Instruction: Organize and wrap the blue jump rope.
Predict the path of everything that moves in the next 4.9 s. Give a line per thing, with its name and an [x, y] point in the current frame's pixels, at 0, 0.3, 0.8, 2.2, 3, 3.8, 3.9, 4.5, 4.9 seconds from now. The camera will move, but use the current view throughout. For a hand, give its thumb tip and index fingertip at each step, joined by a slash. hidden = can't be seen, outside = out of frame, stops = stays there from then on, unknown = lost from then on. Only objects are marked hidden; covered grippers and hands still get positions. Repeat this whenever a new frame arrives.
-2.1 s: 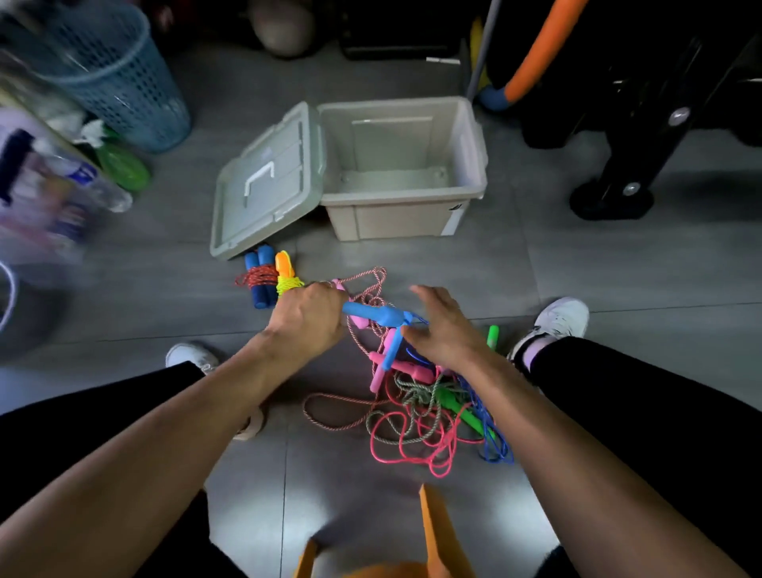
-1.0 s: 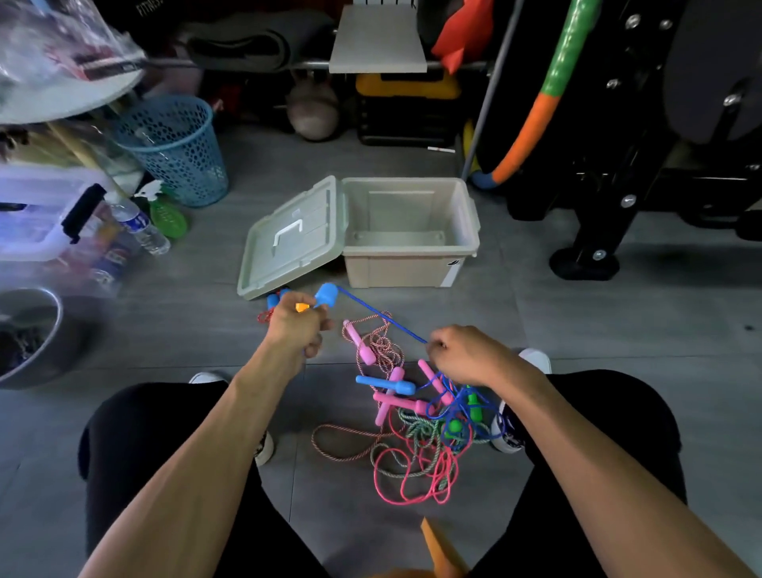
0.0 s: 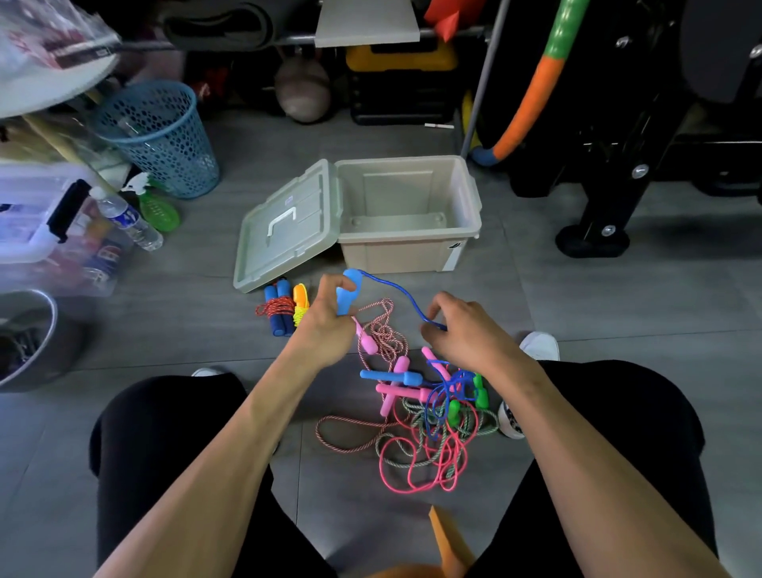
blue jump rope: [411, 328] [411, 329] [405, 327] [384, 353] [379, 327] [391, 340] [373, 319] [393, 339] [367, 314]
left hand: [339, 326]/[355, 292] [345, 310]/[351, 296] [380, 307]/[380, 308] [330, 315]/[329, 331] [345, 280]/[350, 287] [364, 304]/[371, 311] [328, 285]/[339, 287] [388, 330]/[380, 346] [353, 286]/[357, 317]
right hand: [426, 326]/[430, 321] [446, 324]/[433, 327] [415, 312]/[421, 331] [411, 341]/[455, 356] [403, 337]/[412, 350] [400, 328]/[413, 346] [408, 329]/[415, 344] [404, 336]/[409, 349] [411, 337]/[409, 337]

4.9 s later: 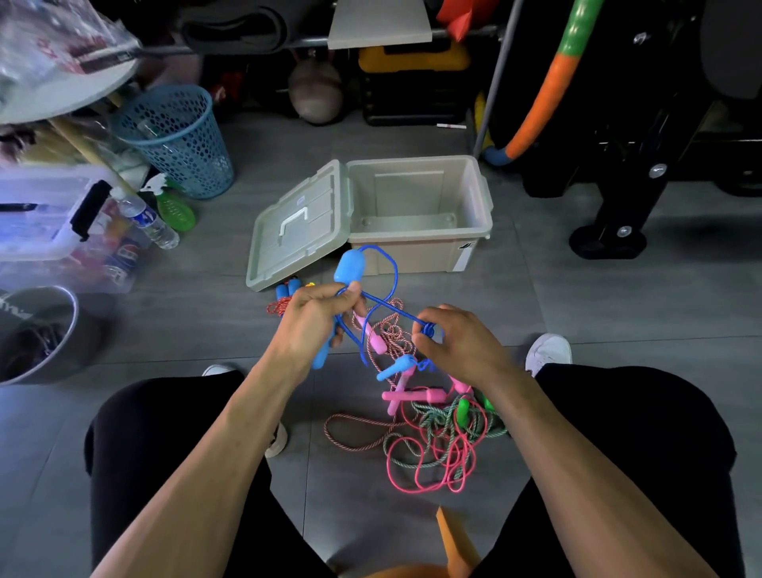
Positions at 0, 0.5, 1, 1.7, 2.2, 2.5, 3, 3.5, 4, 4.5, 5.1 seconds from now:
blue jump rope: [375, 312] [385, 350] [395, 353] [384, 334] [401, 337] [388, 341] [408, 340] [406, 338] [399, 328] [406, 341] [385, 348]
left hand: [360, 283]/[364, 315] [393, 327]/[380, 344] [365, 318]/[354, 343] [326, 324]/[320, 339] [386, 333]/[386, 339] [349, 341]/[352, 333] [395, 333]/[395, 336] [391, 347]/[389, 321] [364, 314]/[369, 311] [409, 344]/[405, 331] [377, 338]/[371, 322]
right hand: [418, 336]/[417, 335] [413, 341]/[421, 350] [443, 355]/[442, 343] [427, 336]/[433, 350] [403, 337]/[427, 357] [439, 334]/[448, 351] [420, 343]/[434, 360] [426, 335]/[441, 354] [424, 338]/[440, 355] [415, 336]/[436, 357] [429, 326]/[439, 344]

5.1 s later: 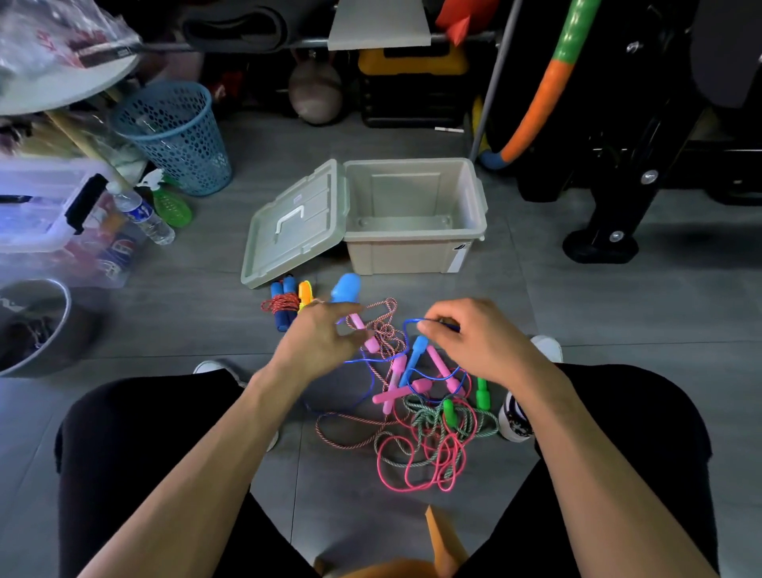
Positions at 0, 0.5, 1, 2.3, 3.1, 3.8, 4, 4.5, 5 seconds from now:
blue jump rope: [375, 343] [357, 328] [388, 341] [398, 341] [399, 341] [389, 329] [375, 329] [382, 349] [387, 349]
left hand: [368, 333]/[362, 318] [314, 310]/[320, 311] [376, 325]/[379, 326] [403, 335]/[402, 334] [390, 326]/[393, 324] [367, 302]/[373, 300] [355, 295]/[359, 294] [355, 331]/[365, 329] [368, 336]/[365, 325]
right hand: [419, 321]/[428, 339] [435, 311]/[444, 329] [407, 331]/[428, 352] [409, 331]/[426, 349] [420, 332]/[431, 349] [420, 331]/[428, 346] [428, 332]/[433, 343] [431, 329]/[431, 326] [424, 329]/[429, 340]

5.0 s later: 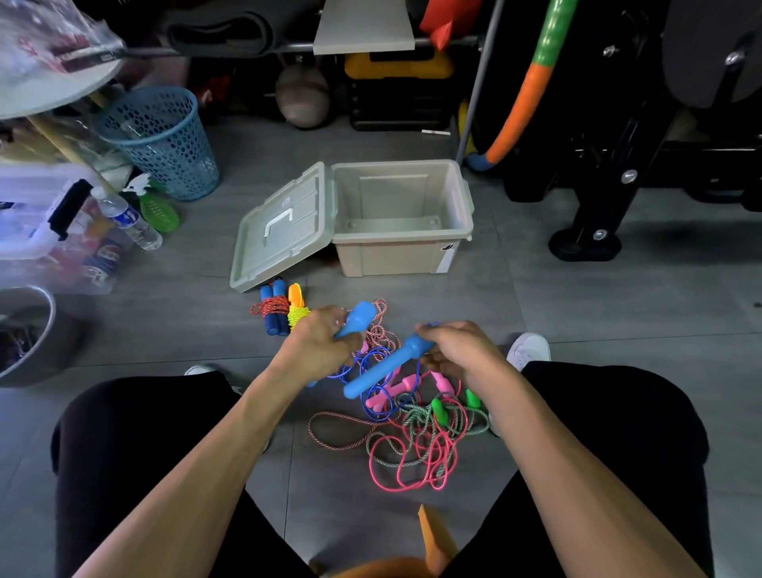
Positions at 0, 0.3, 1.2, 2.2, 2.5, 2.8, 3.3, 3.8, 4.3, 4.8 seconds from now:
blue jump rope: [375, 348] [386, 334] [380, 344] [365, 323] [345, 296] [317, 293] [340, 302] [407, 368] [418, 409] [406, 353]
left hand: [356, 336]/[353, 325] [398, 345]/[388, 324] [354, 356]/[366, 313] [362, 348]/[338, 357] [351, 306]/[335, 323] [318, 270]/[325, 296] [356, 286]/[344, 318] [429, 338]/[404, 361] [395, 406]/[401, 384] [387, 369]/[399, 327]
right hand: [412, 328]/[417, 339] [402, 324]/[408, 330] [390, 303]/[400, 331] [429, 302]/[441, 327] [411, 310]/[409, 334] [387, 348]/[387, 366] [390, 405]/[380, 405] [403, 339]/[416, 340] [419, 363]/[428, 357] [433, 314]/[437, 318]

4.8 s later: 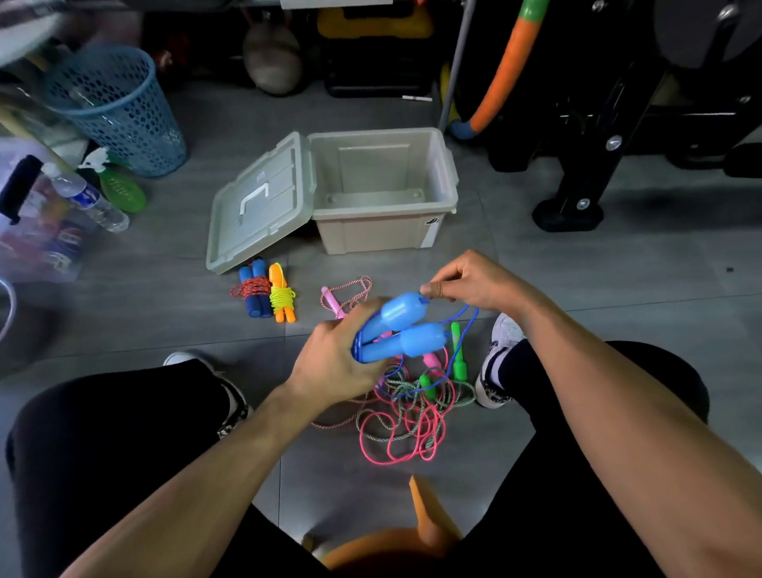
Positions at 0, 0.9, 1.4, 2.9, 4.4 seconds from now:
blue jump rope: [393, 334] [349, 314] [392, 362] [358, 333] [398, 381]
left hand: [374, 351]/[384, 308] [363, 314]/[336, 327] [401, 378]/[365, 357] [324, 344]/[321, 328] [348, 383]/[366, 365]
right hand: [419, 292]/[423, 297] [390, 351]/[414, 365] [388, 337]/[403, 345] [374, 362]/[385, 368] [396, 323]/[412, 328]

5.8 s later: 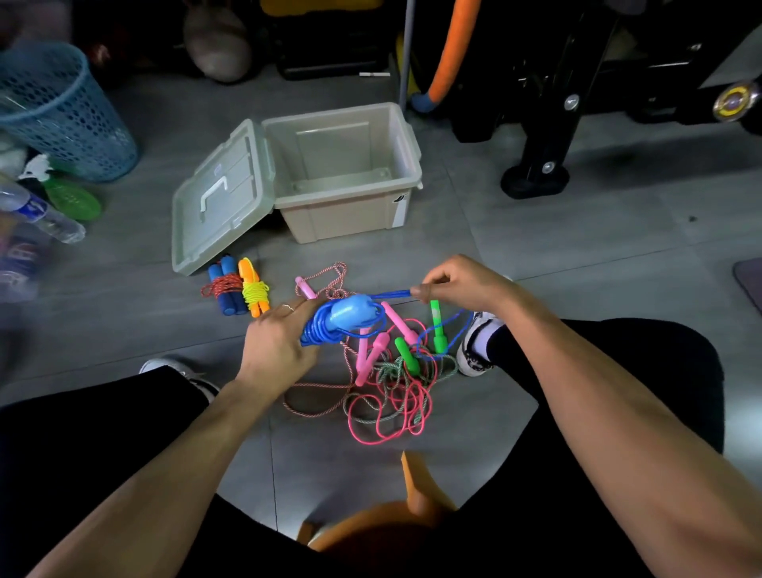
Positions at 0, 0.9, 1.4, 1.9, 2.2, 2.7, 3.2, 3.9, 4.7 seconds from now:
blue jump rope: [337, 319] [383, 365] [332, 295] [357, 318] [376, 328] [329, 289] [315, 277] [328, 281] [341, 271]
left hand: [314, 334]/[326, 304] [333, 380]/[358, 352] [347, 313]/[337, 305] [335, 345]/[320, 312] [337, 365]/[341, 352] [349, 335]/[347, 312] [337, 313]/[325, 316] [344, 309]/[329, 300] [343, 301]/[321, 283]
right hand: [402, 289]/[419, 306] [373, 308]/[390, 309] [389, 311]/[404, 332] [363, 355]/[362, 351] [353, 310]/[383, 315] [355, 286]/[362, 292] [351, 293]/[394, 315] [358, 256]/[366, 275] [357, 249]/[366, 259]

